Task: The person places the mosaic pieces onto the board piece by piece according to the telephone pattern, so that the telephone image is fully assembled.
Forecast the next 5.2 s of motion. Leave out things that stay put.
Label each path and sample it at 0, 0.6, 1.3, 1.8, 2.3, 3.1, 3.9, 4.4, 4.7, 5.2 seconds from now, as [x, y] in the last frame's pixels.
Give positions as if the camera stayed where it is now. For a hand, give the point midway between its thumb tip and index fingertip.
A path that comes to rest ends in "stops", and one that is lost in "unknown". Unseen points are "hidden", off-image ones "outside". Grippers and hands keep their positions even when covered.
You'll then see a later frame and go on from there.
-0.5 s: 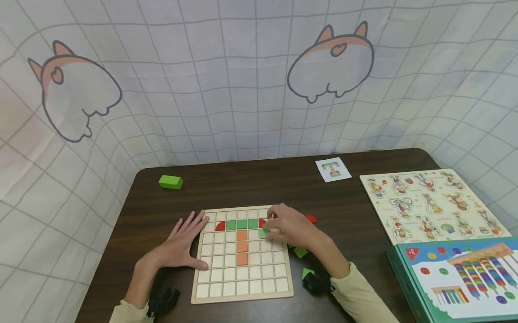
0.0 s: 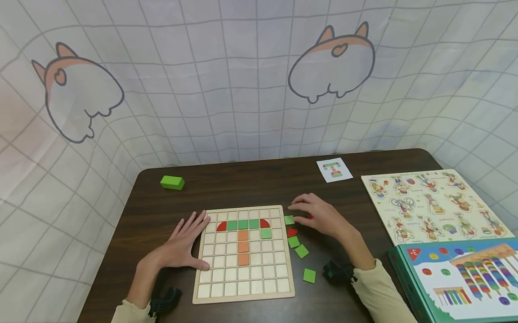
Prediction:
light green square tile: [289, 220] [288, 220] [232, 231] [221, 237] stops
right hand: [290, 214] [291, 223] [233, 230] [220, 237] [221, 238] [231, 237] [286, 229] [290, 234] [292, 231] [294, 231]

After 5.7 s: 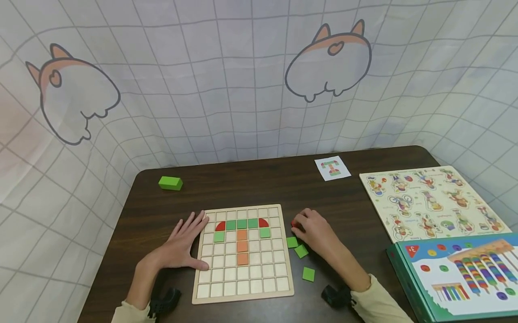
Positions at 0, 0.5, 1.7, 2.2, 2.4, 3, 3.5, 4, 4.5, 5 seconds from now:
red quarter-circle tile: [295, 223] [261, 259] [253, 258] stops
red quarter-circle tile: [310, 218] [310, 218] [310, 218] [310, 218] [309, 217] [275, 226] [231, 243] [231, 239] [232, 240] [227, 243]
right hand: [290, 227] [260, 259] [257, 252] [303, 213] [303, 216] [270, 227] [229, 245] [229, 239] [231, 238] [223, 244]

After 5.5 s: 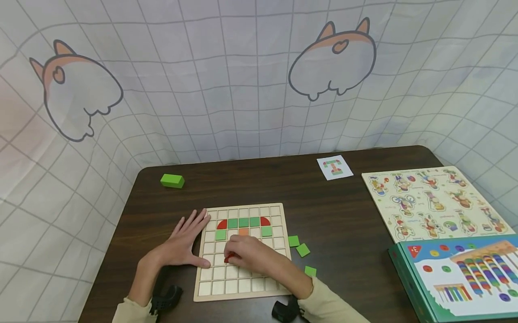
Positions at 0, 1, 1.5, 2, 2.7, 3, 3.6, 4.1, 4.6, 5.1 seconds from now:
green square tile: [303, 250] [303, 250] [303, 250] [302, 250] [302, 242] [281, 242] [231, 274] stops
right hand: [228, 256] [238, 250] [295, 232] [301, 251] [301, 245] [280, 244] [232, 273] [232, 272] [243, 257] [290, 238]

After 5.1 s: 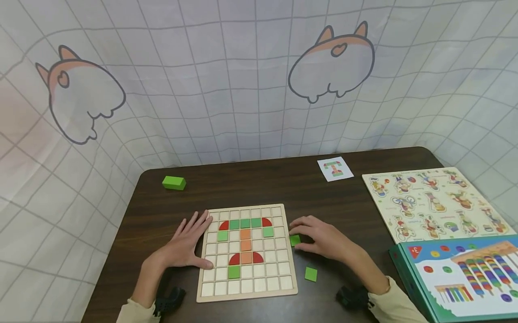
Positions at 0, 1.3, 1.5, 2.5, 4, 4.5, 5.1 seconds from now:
green square tile: [295, 240] [292, 234] [287, 237] [246, 271] stops
right hand: [291, 239] [294, 236] [285, 240] [246, 271] [287, 265] [298, 259] [306, 270]

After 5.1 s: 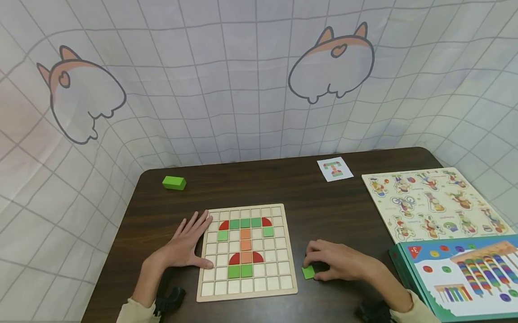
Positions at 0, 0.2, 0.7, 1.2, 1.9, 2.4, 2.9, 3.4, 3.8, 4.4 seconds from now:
green square tile: [308, 272] [308, 270] [303, 263] [266, 270] [261, 270] [260, 272] [260, 273] [258, 273] [258, 273] hidden
right hand: [306, 270] [307, 269] [300, 262] [266, 269] [260, 269] [261, 271] [259, 272] stops

